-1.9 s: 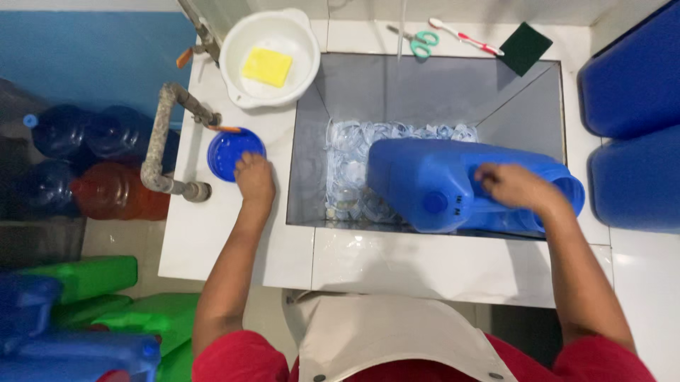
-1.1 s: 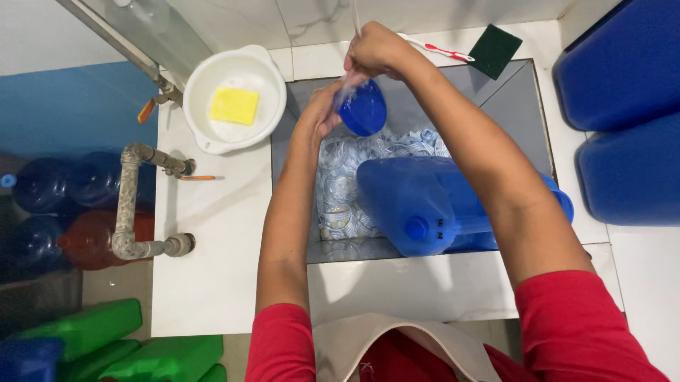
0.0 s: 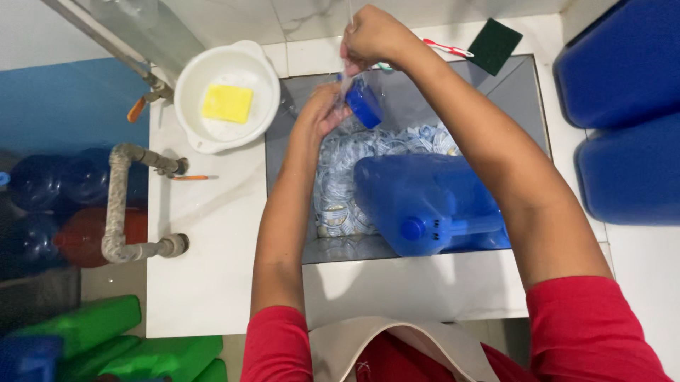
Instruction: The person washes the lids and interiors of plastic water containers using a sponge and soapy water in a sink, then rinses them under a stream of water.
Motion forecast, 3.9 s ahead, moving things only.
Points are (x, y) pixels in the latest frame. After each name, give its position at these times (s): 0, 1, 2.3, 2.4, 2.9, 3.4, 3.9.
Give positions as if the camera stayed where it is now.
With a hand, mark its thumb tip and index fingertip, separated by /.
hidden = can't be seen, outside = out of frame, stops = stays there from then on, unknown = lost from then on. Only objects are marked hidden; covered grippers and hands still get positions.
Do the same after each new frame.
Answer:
blue plastic water jug: (438, 203) (438, 203) (480, 201) (480, 192) (446, 185) (462, 178) (426, 185)
large blue lid: (362, 103) (337, 93) (544, 206) (551, 193) (504, 170) (532, 129) hidden
orange valve handle: (137, 108) (137, 108) (137, 108) (137, 108) (137, 108) (189, 111) hidden
left hand: (345, 85)/(353, 77) (351, 110)/(345, 97) (487, 226)/(482, 214) (487, 225)/(482, 215) (429, 196)/(429, 174) (221, 92)/(188, 96) (222, 153)/(199, 137)
right hand: (350, 43)/(347, 54) (343, 44)/(339, 55) (512, 210)/(545, 172) (518, 195)/(560, 173) (446, 181)/(428, 188) (460, 162)/(466, 163) (508, 151)/(511, 172)

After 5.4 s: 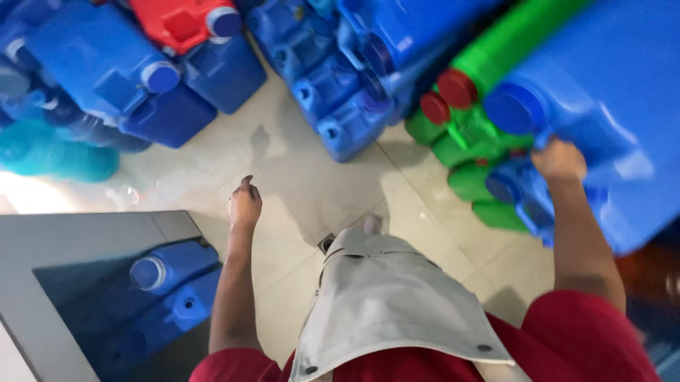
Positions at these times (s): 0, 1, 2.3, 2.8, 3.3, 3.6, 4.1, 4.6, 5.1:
blue plastic water jug: (600, 117) (509, 100) hidden hidden hidden hidden hidden hidden hidden
large blue lid: (512, 108) (495, 145) hidden hidden hidden hidden hidden hidden hidden
blue plastic water jug: (93, 62) (93, 62) (282, 140) (497, 216) (572, 232) (585, 232) (613, 248) stops
red plastic water jug: (181, 21) (181, 21) (488, 183) (582, 343) (598, 381) outside outside outside outside
large blue lid: (224, 22) (224, 22) (611, 184) (648, 329) (622, 358) (630, 379) outside outside outside
small blue cap: hidden hidden (459, 226) (523, 381) outside outside outside outside outside
large white plastic seal strip: hidden hidden (581, 169) hidden hidden hidden hidden hidden outside
left hand: (250, 183)/(248, 172) (227, 189)/(225, 179) (274, 152)/(266, 140) (497, 213)/(497, 208) (570, 241)/(568, 231) (581, 243)/(586, 237) (651, 189)/(650, 196) outside outside
right hand: (534, 147)/(548, 141) (417, 139)/(413, 135) (507, 197)/(519, 196) (554, 346)/(552, 353) outside outside outside outside outside

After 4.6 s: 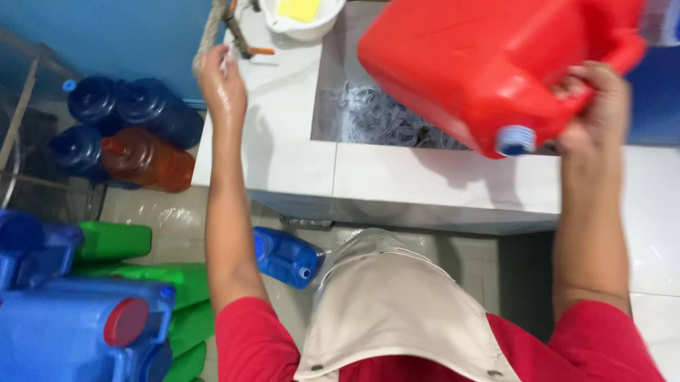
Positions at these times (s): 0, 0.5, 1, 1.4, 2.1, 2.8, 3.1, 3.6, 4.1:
red plastic water jug: (499, 69) (497, 80) (499, 100) (502, 111) (479, 118) (500, 124) (506, 126) (509, 114) (509, 114)
large blue lid: (664, 19) (589, 59) (583, 120) (579, 136) stops
small blue cap: (515, 141) (457, 107) (461, 118) (468, 125) (462, 123) (455, 121) (453, 120) (421, 86) (415, 78)
green-handled scissors: hidden outside outside outside (434, 1) (504, 62) (510, 74) (468, 111) (448, 97)
large white plastic seal strip: hidden (562, 45) (563, 96) (565, 119) stops
small white plastic seal: (515, 134) (462, 100) (467, 112) (473, 119) (463, 120) (453, 121) (449, 121) (409, 87) (402, 82)
left hand: (229, 62)/(226, 53) outside (256, 4)/(243, 11) (340, 16)/(332, 12) (457, 125)/(445, 126) (463, 123)/(441, 125) (461, 123)/(444, 127) (422, 94)/(416, 85) (414, 95)/(415, 80)
right hand: (577, 79)/(586, 86) (509, 71)/(509, 74) (527, 101)/(509, 107) (527, 91)/(519, 110) (442, 17)/(446, 12) (488, 81)/(487, 82) (489, 88)/(493, 88) (459, 119)/(450, 136) (439, 105)/(430, 129)

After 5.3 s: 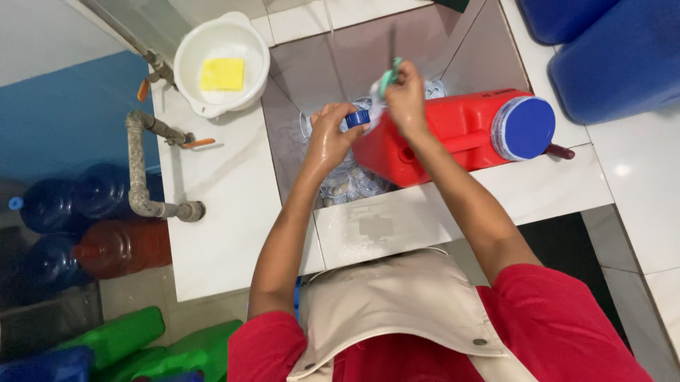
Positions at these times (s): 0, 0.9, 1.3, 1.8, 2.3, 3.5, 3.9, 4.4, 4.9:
red plastic water jug: (446, 138) (372, 151) (367, 159) (357, 165) (353, 164) (369, 167) stops
large blue lid: (527, 128) (409, 160) (384, 172) (384, 173) (367, 172) (344, 165) (339, 161) (332, 156) (332, 154)
small blue cap: (357, 119) (249, 169) stops
green-handled scissors: (391, 70) (442, 127) (405, 156) (316, 113) (393, 151) (385, 163) (369, 163) (352, 174) (339, 124)
large white plastic seal strip: (499, 129) (405, 129) (406, 149) (408, 174) (366, 147) (321, 151) (314, 147) (309, 136) (319, 128)
left hand: (362, 130)/(353, 119) (383, 136)/(382, 123) (374, 152)/(374, 142) (388, 186)/(371, 156) (357, 169)/(332, 155) (337, 162)/(324, 153) (333, 158)/(321, 146) (322, 146)/(313, 130) (331, 142)/(323, 124)
right hand: (383, 90)/(386, 78) (429, 138)/(431, 124) (387, 162)/(396, 141) (311, 105)/(306, 113) (382, 154)/(376, 135) (380, 165)/(379, 172) (376, 158)/(377, 183) (356, 172)/(360, 192) (350, 139)/(344, 114)

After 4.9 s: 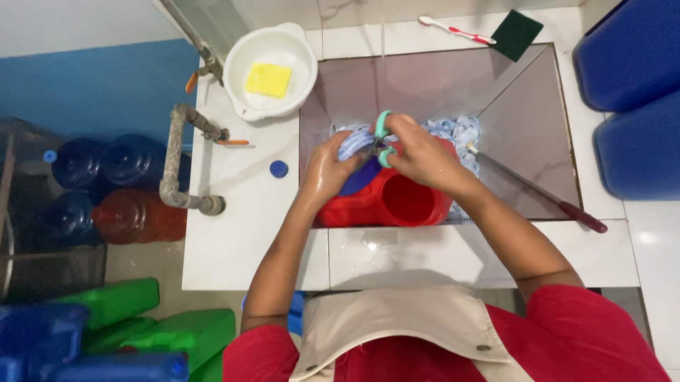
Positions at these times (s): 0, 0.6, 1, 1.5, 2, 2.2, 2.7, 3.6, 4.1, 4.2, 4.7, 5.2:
large blue lid: (359, 168) (369, 141) (375, 128) (362, 139) (343, 131) (344, 164) (306, 159) (309, 132) (334, 112) (363, 124) (331, 114) (332, 122)
green-handled scissors: (377, 143) (373, 131) (441, 71) (473, 61) (501, 80) (521, 44) (377, 44) (392, 41) stops
yellow sponge: (268, 80) (268, 80) (268, 80) (268, 80) (268, 80) (268, 80) (268, 80) (299, 67) (350, 120) (346, 116) (341, 89) (314, 103)
large white plastic seal strip: (356, 142) (363, 129) (386, 123) (411, 105) (416, 110) (420, 97) hidden hidden hidden hidden hidden hidden
left hand: (363, 158)/(358, 139) (369, 144)/(368, 124) (365, 146)/(362, 133) (350, 153)/(335, 125) (322, 151)/(318, 129) (324, 166)/(325, 148) (278, 158)/(285, 150) (296, 126)/(314, 116) (308, 99)/(352, 96) (310, 99)/(353, 100) (288, 103)/(339, 101) (281, 104)/(325, 97)
right hand: (384, 158)/(383, 134) (385, 139)/(383, 122) (423, 87)/(429, 80) (460, 68)/(463, 69) (483, 84)/(485, 82) (499, 53)/(505, 50) (389, 52)/(391, 44) (301, 93)/(290, 63) (344, 111)/(342, 98) (338, 112)/(340, 101) (323, 105)/(332, 86) (308, 90)/(314, 90)

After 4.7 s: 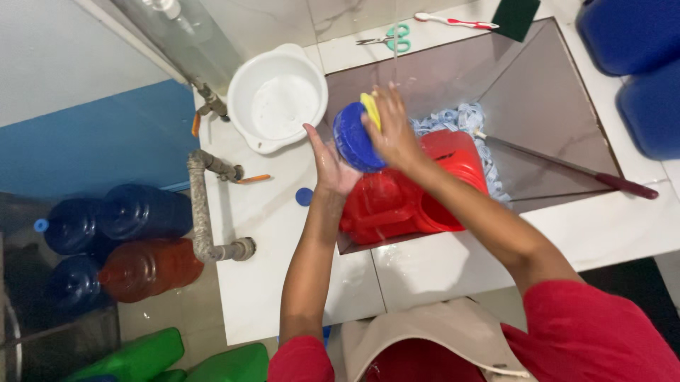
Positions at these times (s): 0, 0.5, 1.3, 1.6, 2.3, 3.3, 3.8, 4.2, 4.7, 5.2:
red plastic water jug: (414, 191) (414, 191) (414, 191) (421, 195) (436, 163) (408, 144) (389, 190) (388, 190) (418, 182) (445, 137)
large blue lid: (361, 137) (368, 147) (287, 209) (293, 212) stops
yellow sponge: (371, 110) (340, 128) (296, 105) (317, 95) hidden hidden (424, 149) (407, 126) (386, 108) (458, 89)
left hand: (310, 132)/(359, 120) (305, 135)/(348, 119) (323, 215)/(309, 195) (401, 226)/(386, 197) (451, 161)/(431, 149) (389, 128)/(374, 140) (344, 184)/(335, 196) (344, 186)/(336, 199) (386, 174)/(382, 179) (456, 111)/(442, 90)
right hand: (353, 129)/(358, 108) (332, 115)/(336, 114) (282, 134)/(276, 104) (323, 106)/(320, 80) (431, 129)/(433, 127) (398, 174)/(390, 161) (418, 149)/(418, 143) (407, 140)/(405, 135) (402, 111)/(394, 109) (471, 110)/(461, 101)

